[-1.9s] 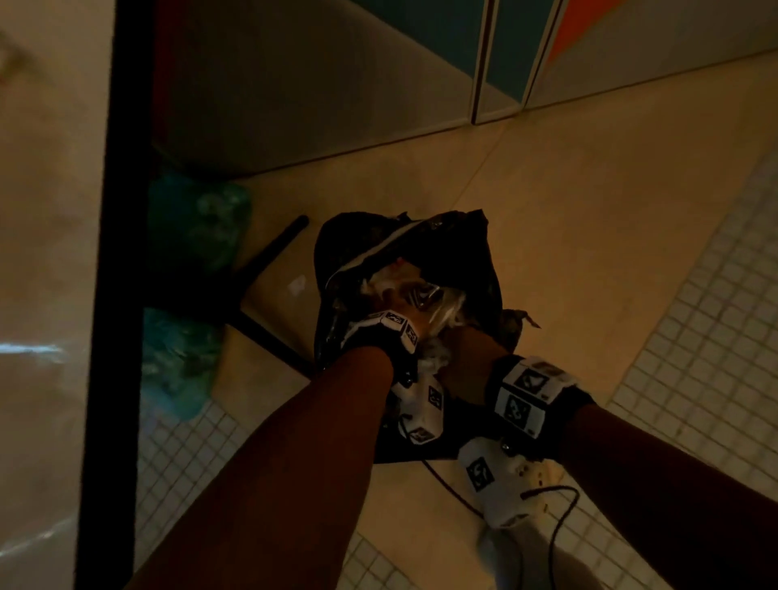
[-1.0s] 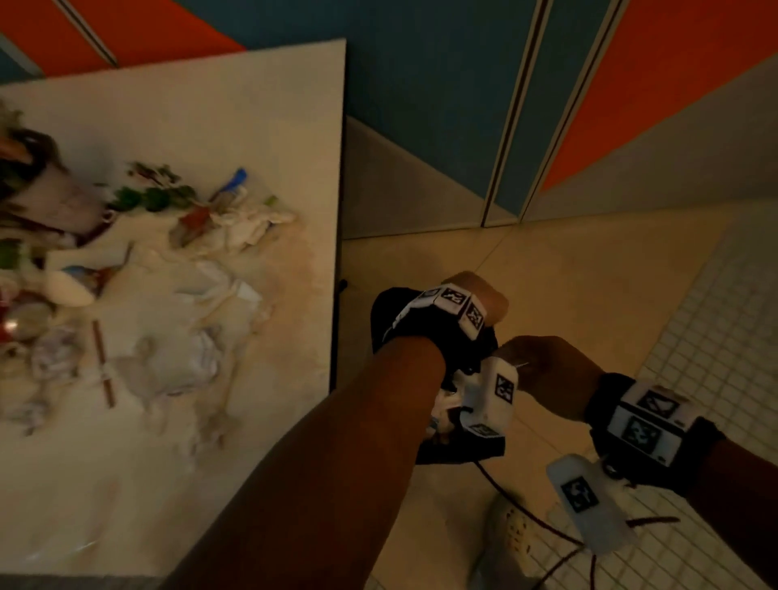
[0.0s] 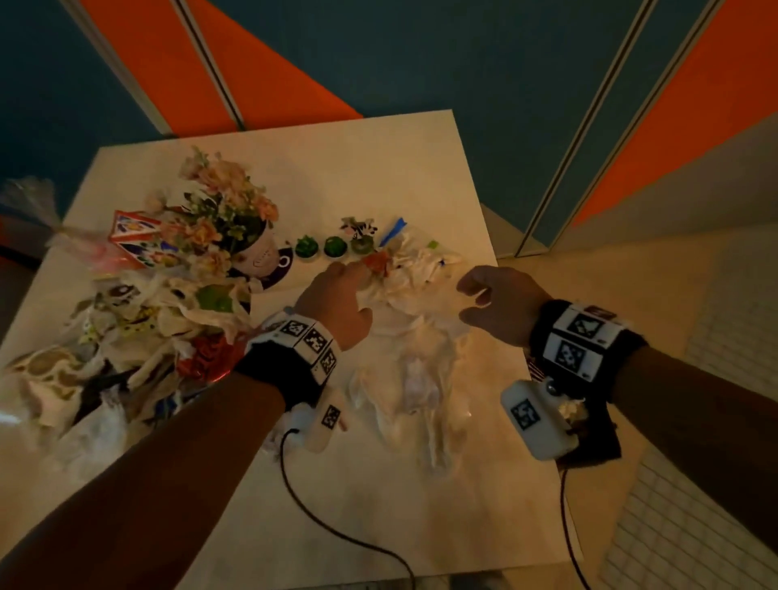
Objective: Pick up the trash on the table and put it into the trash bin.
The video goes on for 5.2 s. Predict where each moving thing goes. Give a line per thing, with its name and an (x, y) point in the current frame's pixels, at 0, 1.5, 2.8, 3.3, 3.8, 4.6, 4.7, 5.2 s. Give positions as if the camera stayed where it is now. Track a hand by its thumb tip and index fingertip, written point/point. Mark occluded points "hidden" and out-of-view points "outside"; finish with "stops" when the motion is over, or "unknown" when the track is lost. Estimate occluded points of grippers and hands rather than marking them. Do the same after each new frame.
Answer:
crumpled tissue with colorful wrappers: (410, 262) (414, 304) (404, 302) (363, 307) (240, 333) (256, 448) (272, 464) (293, 474)
torn white tissue: (413, 383) (401, 389) (413, 366) (434, 339) (399, 378) (315, 380) (322, 380) (359, 372)
thin red straw: (342, 422) (342, 422) (342, 422) (342, 422) (342, 422) (321, 373) (318, 367) (376, 371)
left hand: (373, 308)/(365, 262) (376, 325)/(413, 276) (400, 324)/(378, 286) (349, 300)/(354, 297) (218, 344)/(230, 307) (230, 439)/(236, 442) (238, 456)/(251, 447) (278, 454)/(283, 432)
right hand: (457, 310)/(458, 291) (425, 386)/(419, 380) (410, 371)/(410, 360) (420, 334)/(414, 330) (386, 416)/(396, 368) (318, 403)/(325, 370) (320, 403)/(329, 368) (364, 388)/(366, 389)

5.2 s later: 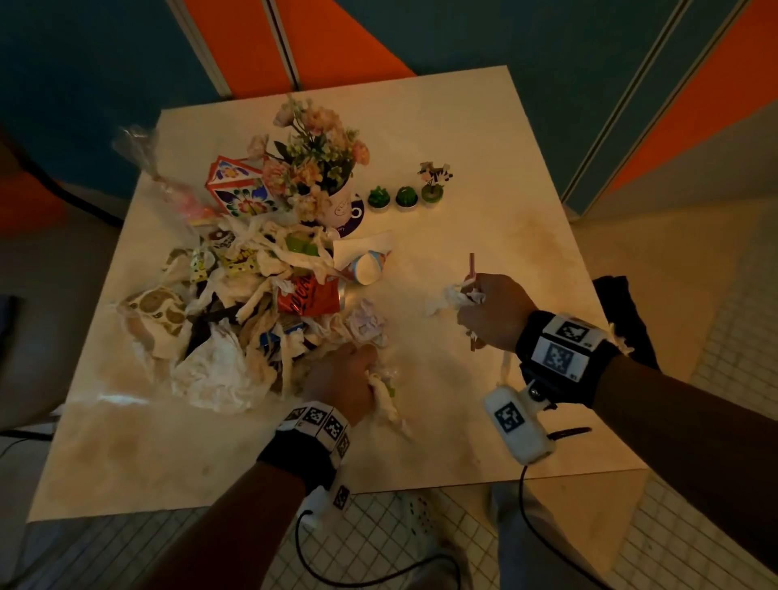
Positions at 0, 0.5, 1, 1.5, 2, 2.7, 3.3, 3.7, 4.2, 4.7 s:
crumpled tissue with colorful wrappers: (384, 399) (388, 401) (389, 364) (580, 165) (641, 279) (600, 344) hidden hidden hidden hidden
torn white tissue: (457, 298) (511, 297) (528, 306) (720, 254) (695, 326) (620, 342) hidden hidden hidden hidden
thin red straw: (472, 298) (525, 301) (546, 307) (766, 228) (704, 315) hidden hidden hidden hidden hidden
left hand: (375, 379)/(376, 361) (376, 382)/(377, 360) (374, 363)/(371, 339) (578, 209)/(604, 198) (637, 288)/(622, 292) (612, 360)/(578, 342) (682, 282)/(657, 284) (689, 204)/(656, 205) (319, 272)/(307, 265) (272, 318)/(266, 315)
right hand: (461, 313)/(471, 309) (512, 314)/(536, 303) (533, 319)/(554, 319) (728, 268)/(764, 275) (696, 335)/(690, 330) (619, 366)/(612, 368) (712, 305)/(689, 295) (670, 270)/(662, 264) (495, 286)/(486, 281) (456, 244)/(454, 242)

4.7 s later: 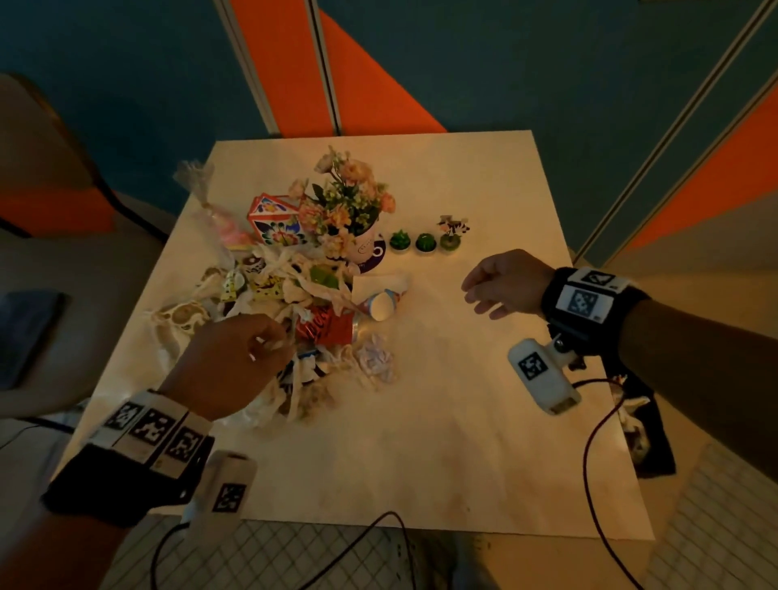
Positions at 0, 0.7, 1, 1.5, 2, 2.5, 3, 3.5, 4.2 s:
crushed red soda can: (326, 326) (326, 326) (340, 327) (324, 321) (281, 304) (239, 305) (297, 298) (330, 294) (639, 310)
blue and white paper cup: (382, 304) (382, 304) (377, 308) (370, 309) (375, 306) (380, 302) (458, 289) (542, 307) outside
crumpled paper ball: (376, 359) (376, 359) (376, 359) (376, 359) (378, 339) (380, 316) (452, 312) (530, 328) (768, 363)
left hand: (291, 347)/(286, 343) (339, 357)/(332, 303) (342, 343)/(326, 303) (312, 331)/(314, 310) (280, 315)/(284, 315) (259, 317)/(263, 307) (308, 311)/(306, 321) (338, 317)/(348, 315) (654, 331)/(656, 327)
right hand: (466, 296)/(464, 294) (411, 300)/(406, 276) (383, 334)/(362, 289) (378, 319)/(377, 311) (365, 362)/(366, 337) (385, 315)/(381, 313) (460, 306)/(450, 295) (540, 319)/(538, 321) outside/(777, 354)

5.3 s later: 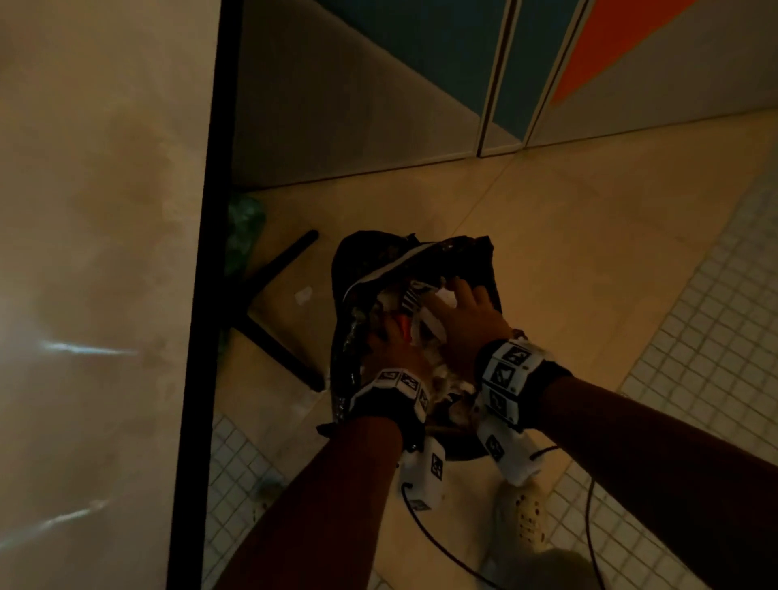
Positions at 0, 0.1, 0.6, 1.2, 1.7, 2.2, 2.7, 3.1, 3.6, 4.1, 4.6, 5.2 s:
blue and white paper cup: (438, 307) (438, 295) (455, 305) stops
left hand: (443, 350)/(390, 305) (457, 363)/(403, 313) (453, 366)/(419, 326) (478, 339)/(427, 301) (351, 198)/(351, 224) outside outside outside outside outside outside unknown
right hand: (444, 349)/(423, 294) (437, 358)/(413, 314) (445, 345)/(448, 336) (477, 324)/(444, 291) (440, 243)/(383, 225) outside outside outside outside outside unknown

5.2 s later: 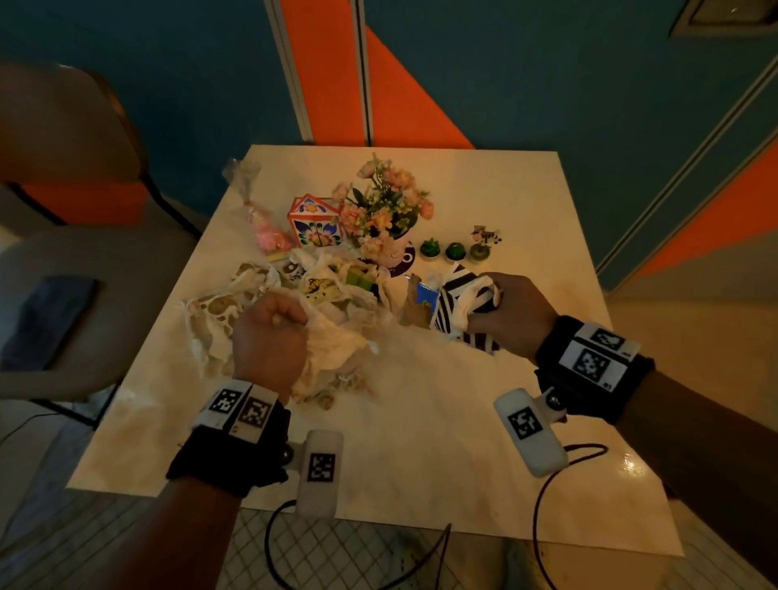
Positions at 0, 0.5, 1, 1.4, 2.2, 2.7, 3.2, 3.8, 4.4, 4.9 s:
large crumpled white napkin: (328, 344) (398, 329) (740, 328) (738, 364) (618, 385) hidden hidden hidden hidden hidden
striped black, white and blue wrapper: (452, 304) (540, 300) outside (756, 427) (632, 420) (648, 410) hidden hidden hidden hidden
dark wrapper tangled with paper strips: (290, 330) (290, 330) (290, 330) (290, 330) (290, 330) (290, 330) (290, 330) (290, 330) (290, 330) (312, 344)
left hand: (292, 330)/(302, 319) (350, 302)/(368, 290) (624, 297)/(667, 292) (691, 353)/(684, 354) (627, 413)/(605, 411) (649, 396)/(622, 373) (742, 328)/(735, 322) (396, 304)/(400, 291) (302, 364)/(289, 319) (318, 366)/(312, 342)
right hand: (458, 322)/(455, 300) (548, 311)/(554, 286) outside (771, 442)/(770, 427) (637, 426)/(628, 407) (660, 430)/(652, 397) (732, 382)/(717, 371) (560, 333)/(562, 320) (364, 350)/(349, 302) (366, 356)/(338, 333)

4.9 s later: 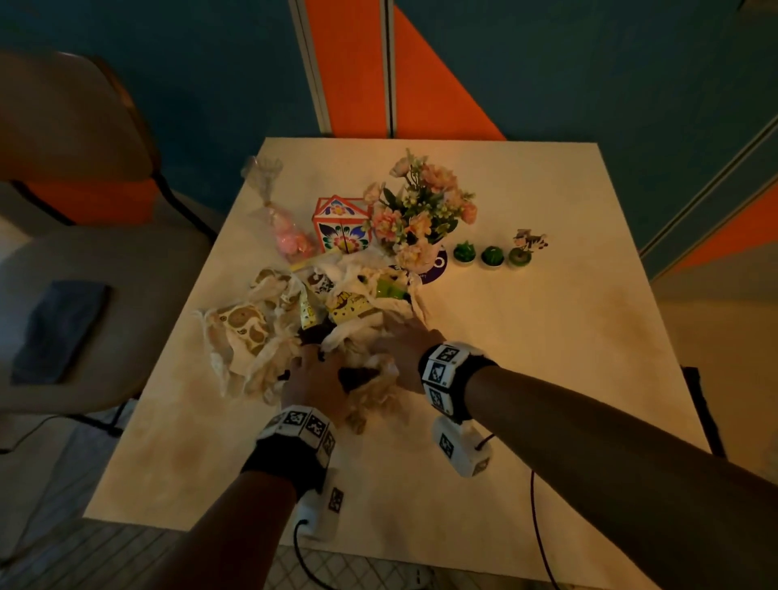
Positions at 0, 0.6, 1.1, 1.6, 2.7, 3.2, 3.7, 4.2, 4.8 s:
dark wrapper tangled with paper strips: (340, 359) (317, 335) (308, 313) (468, 259) (685, 420) (622, 408) (668, 395) (668, 395) hidden
twisted white tissue: (384, 355) (403, 357) (507, 274) (676, 327) (713, 455) (689, 454) (667, 454) (667, 454) hidden
left hand: (349, 385)/(340, 357) (297, 358)/(292, 337) (257, 269)/(278, 248) (471, 221)/(450, 218) (692, 405)/(671, 392) (666, 435)/(633, 419) (715, 423)/(681, 408) outside/(769, 337) (441, 293)/(440, 281)
right hand: (401, 374)/(368, 347) (421, 363)/(408, 347) (522, 304)/(514, 283) (712, 347)/(728, 348) (718, 475)/(712, 473) (669, 457)/(653, 453) (721, 464)/(695, 445) outside (653, 378)/(638, 367)

